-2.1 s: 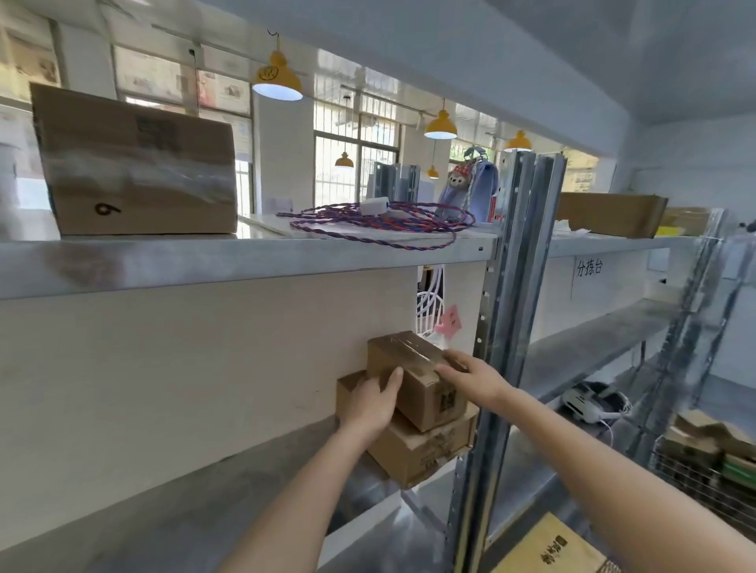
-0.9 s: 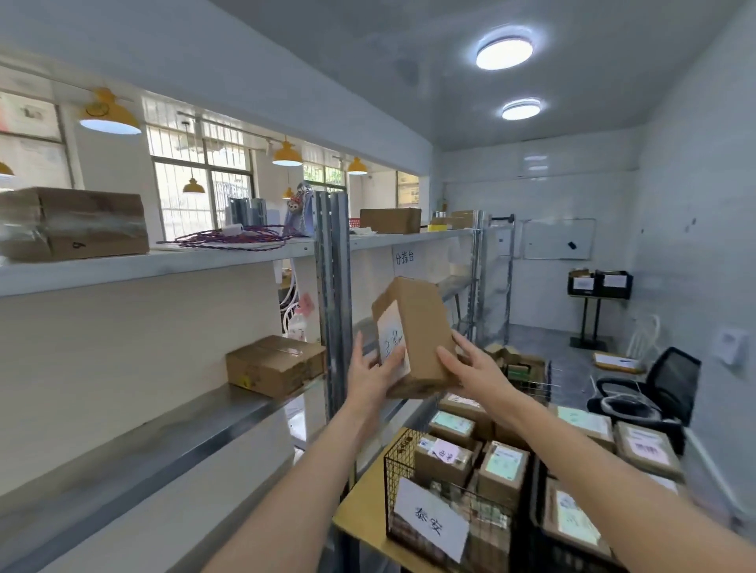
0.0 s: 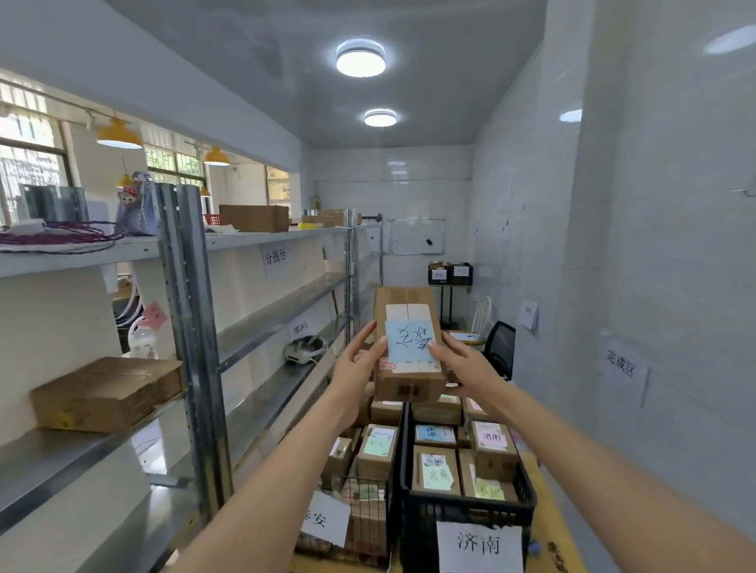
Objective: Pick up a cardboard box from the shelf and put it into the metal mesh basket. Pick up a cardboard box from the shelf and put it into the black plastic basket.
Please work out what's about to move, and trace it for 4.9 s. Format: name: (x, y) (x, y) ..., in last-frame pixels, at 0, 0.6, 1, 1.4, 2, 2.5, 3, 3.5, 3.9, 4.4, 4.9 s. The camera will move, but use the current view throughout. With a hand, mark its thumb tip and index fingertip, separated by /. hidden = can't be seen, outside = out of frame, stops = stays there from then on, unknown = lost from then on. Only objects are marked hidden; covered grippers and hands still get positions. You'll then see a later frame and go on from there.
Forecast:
small cardboard box with blue label: (409, 345) (372, 351) (356, 369) (336, 390) (325, 441) (311, 474) stops
cardboard box with yellow-red tape and pink label: (109, 393) (109, 393) (109, 393) (109, 393) (109, 393) (109, 393) (109, 393) (109, 393) (109, 393) (109, 393) (124, 407)
left hand: (388, 343)/(376, 324) (357, 351)/(343, 333) (352, 369)/(329, 357) (342, 396)/(305, 388) (315, 435)/(296, 432) (302, 465)/(305, 454) (300, 475)/(301, 467) (307, 413)/(304, 396) (242, 362)/(226, 345) (108, 378)/(74, 368) (86, 380)/(72, 410)
right hand: (429, 347)/(431, 332) (403, 350)/(414, 337) (373, 377)/(383, 363) (344, 408)/(361, 383) (341, 454)/(345, 422) (324, 489)/(329, 456) (329, 495)/(331, 458) (336, 417)/(341, 394) (270, 357)/(269, 336) (163, 363)/(160, 344) (132, 369)/(142, 355)

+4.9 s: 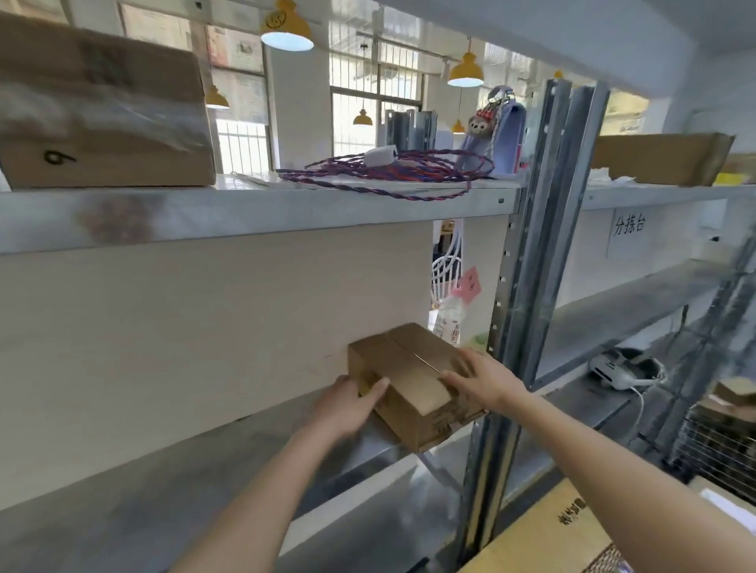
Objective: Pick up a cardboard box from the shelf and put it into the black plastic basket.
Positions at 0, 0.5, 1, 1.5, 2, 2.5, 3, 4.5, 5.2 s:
cardboard box with yellow-red tape and pink label: (416, 384) (424, 386) (435, 374) (524, 373) (651, 403) outside outside outside outside
left hand: (390, 371)/(372, 388) (392, 378)/(384, 372) (415, 394)/(377, 354) outside/(520, 499) unknown
right hand: (438, 371)/(451, 348) (428, 388)/(463, 355) (460, 419)/(496, 375) outside unknown

